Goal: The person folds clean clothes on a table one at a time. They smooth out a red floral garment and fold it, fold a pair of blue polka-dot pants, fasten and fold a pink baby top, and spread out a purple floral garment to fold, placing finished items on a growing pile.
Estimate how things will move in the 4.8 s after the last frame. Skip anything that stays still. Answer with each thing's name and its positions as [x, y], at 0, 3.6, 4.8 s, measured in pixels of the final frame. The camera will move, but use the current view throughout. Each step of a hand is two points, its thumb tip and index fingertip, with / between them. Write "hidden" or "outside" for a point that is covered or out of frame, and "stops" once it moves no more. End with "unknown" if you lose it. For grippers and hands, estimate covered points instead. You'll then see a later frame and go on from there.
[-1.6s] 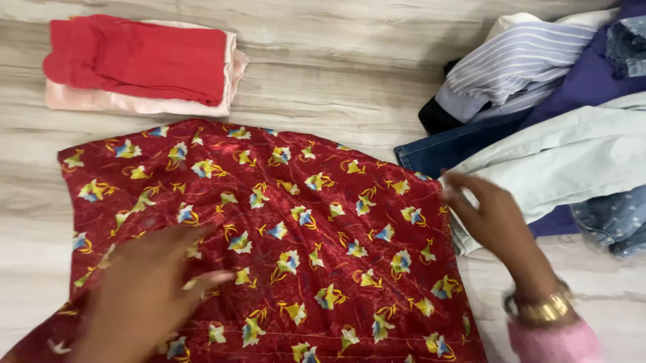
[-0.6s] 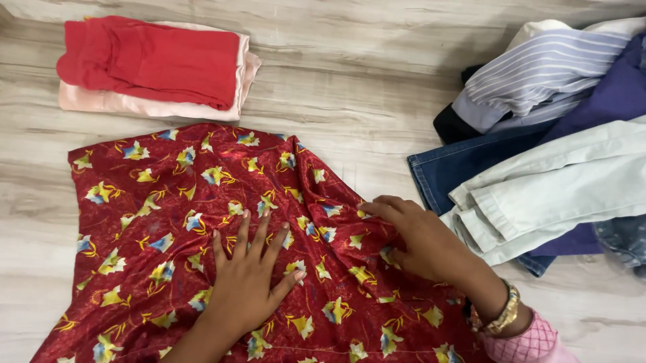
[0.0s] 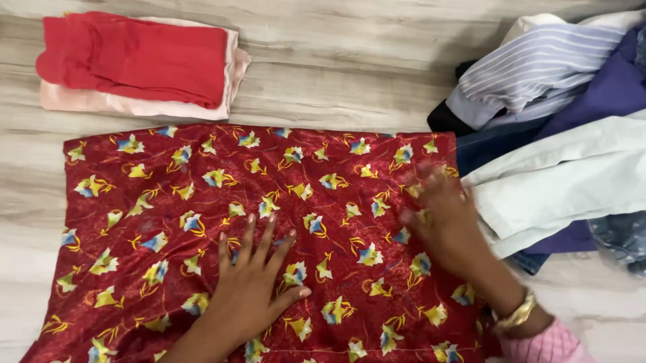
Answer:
red floral garment: [268, 252] [277, 264] [362, 272]
left hand: [308, 288]/[288, 234] [53, 269]/[28, 237] outside/[437, 349]
right hand: [420, 210]/[416, 176] outside/[376, 313] [350, 296]/[360, 224]

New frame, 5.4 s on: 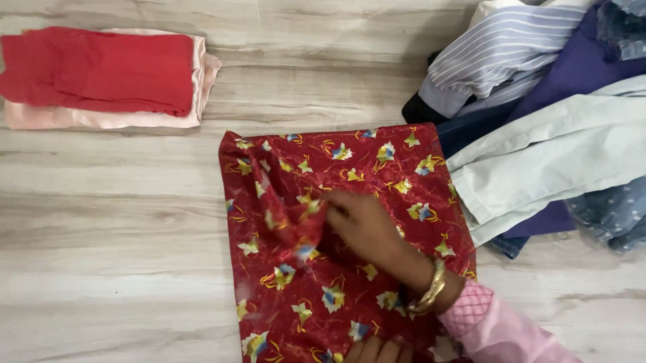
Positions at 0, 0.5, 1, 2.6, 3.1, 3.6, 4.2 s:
red floral garment: [348, 252] [364, 250] [369, 249] [360, 255] [352, 255] [343, 263] [338, 267]
right hand: [331, 208]/[321, 201] [425, 162]/[426, 155] [455, 201]/[463, 191] outside/[478, 334] outside/[446, 349] outside/[433, 359] outside/[436, 356]

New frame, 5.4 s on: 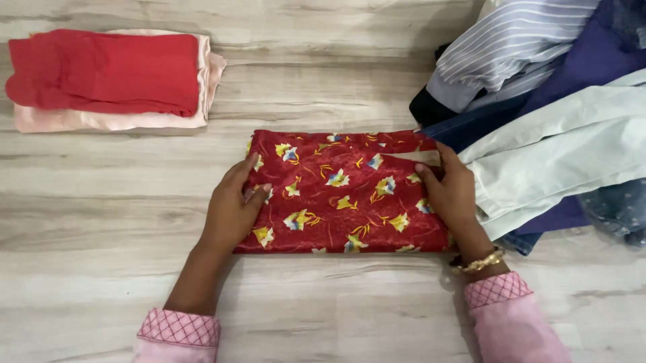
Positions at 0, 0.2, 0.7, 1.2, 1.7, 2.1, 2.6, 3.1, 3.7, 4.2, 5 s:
red floral garment: [345, 194] [345, 195] [345, 194] [347, 198] [321, 240] [364, 231] [360, 234] [361, 241] [328, 252] [325, 256] [297, 251]
left hand: [266, 186]/[254, 153] [269, 191]/[254, 155] [302, 159]/[302, 140] [265, 205]/[242, 183] [281, 232]/[283, 193] [368, 300]/[355, 241] [328, 303]/[339, 266] [316, 285]/[308, 250] [290, 261]/[276, 234] [296, 296]/[261, 288] [239, 280]/[239, 248]
right hand: [419, 165]/[434, 141] [421, 162]/[437, 141] [387, 157]/[383, 149] [336, 214]/[344, 175] [363, 205]/[341, 198] [387, 214]/[382, 195] [371, 217]/[374, 177] [396, 204]/[403, 187] [411, 212]/[409, 193] [371, 229]/[394, 200] [345, 245]/[330, 228]

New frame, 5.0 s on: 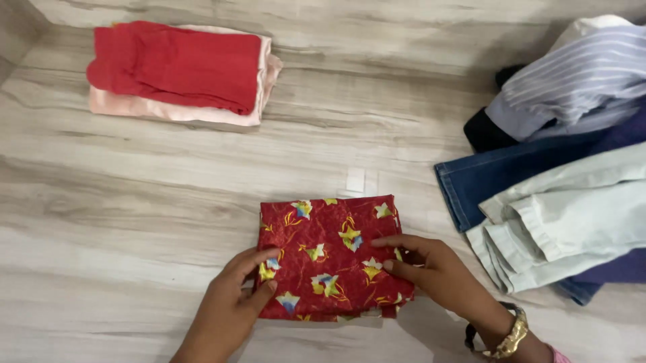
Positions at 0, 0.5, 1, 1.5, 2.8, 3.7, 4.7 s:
red floral garment: [331, 259] [186, 34] [225, 62] [186, 60] stops
blue polka-dot pants: outside outside outside outside outside [464, 230] [346, 269]
left hand: [273, 282]/[277, 250] [84, 46]/[69, 1] [169, 79]/[149, 44] [318, 125]/[316, 106] outside [384, 112]/[390, 96] [280, 293]/[273, 240]
right hand: [386, 263]/[371, 242] [228, 53]/[223, 19] [232, 73]/[233, 45] [382, 157]/[375, 142] outside [572, 277]/[587, 237] [462, 250]/[460, 240]

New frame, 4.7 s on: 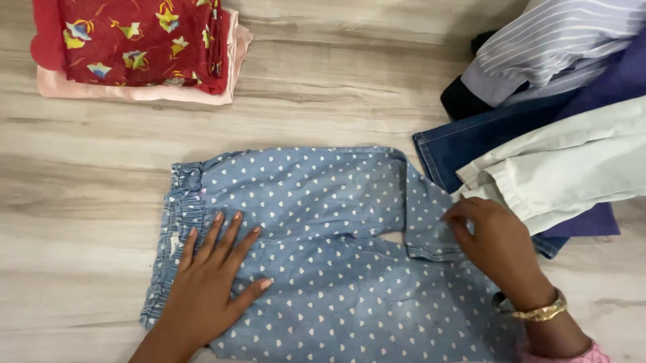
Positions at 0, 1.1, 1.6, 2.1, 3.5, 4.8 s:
blue polka-dot pants: [333, 252] [330, 252] [328, 251] [322, 266] [313, 268] [325, 246]
left hand: [267, 282]/[255, 230] [262, 275]/[267, 235] [243, 333]/[256, 304] [225, 351]/[223, 321] [165, 357]/[184, 334] [198, 204]/[178, 209]
right hand: [447, 225]/[445, 215] [450, 245]/[450, 226] unknown

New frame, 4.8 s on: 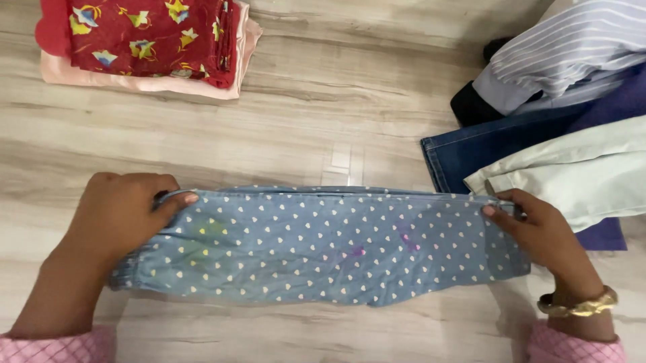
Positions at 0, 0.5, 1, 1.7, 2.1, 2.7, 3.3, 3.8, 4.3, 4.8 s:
blue polka-dot pants: [323, 245] [321, 246] [339, 248] [299, 243] [294, 247] [300, 246] [302, 234] outside outside outside
left hand: [197, 198]/[176, 202] [275, 206]/[265, 192] [351, 273]/[361, 237] [265, 222]/[288, 222] [239, 244]/[221, 206] [256, 252]/[242, 211] [223, 248]/[184, 190] outside outside [155, 26]/outside
right hand: [484, 211]/[487, 201] [479, 218]/[487, 197] [514, 231]/[517, 211] [361, 220]/[338, 178] [383, 238]/[383, 214] [357, 276]/[351, 235] [382, 216]/[390, 205] outside outside [218, 45]/[218, 18]

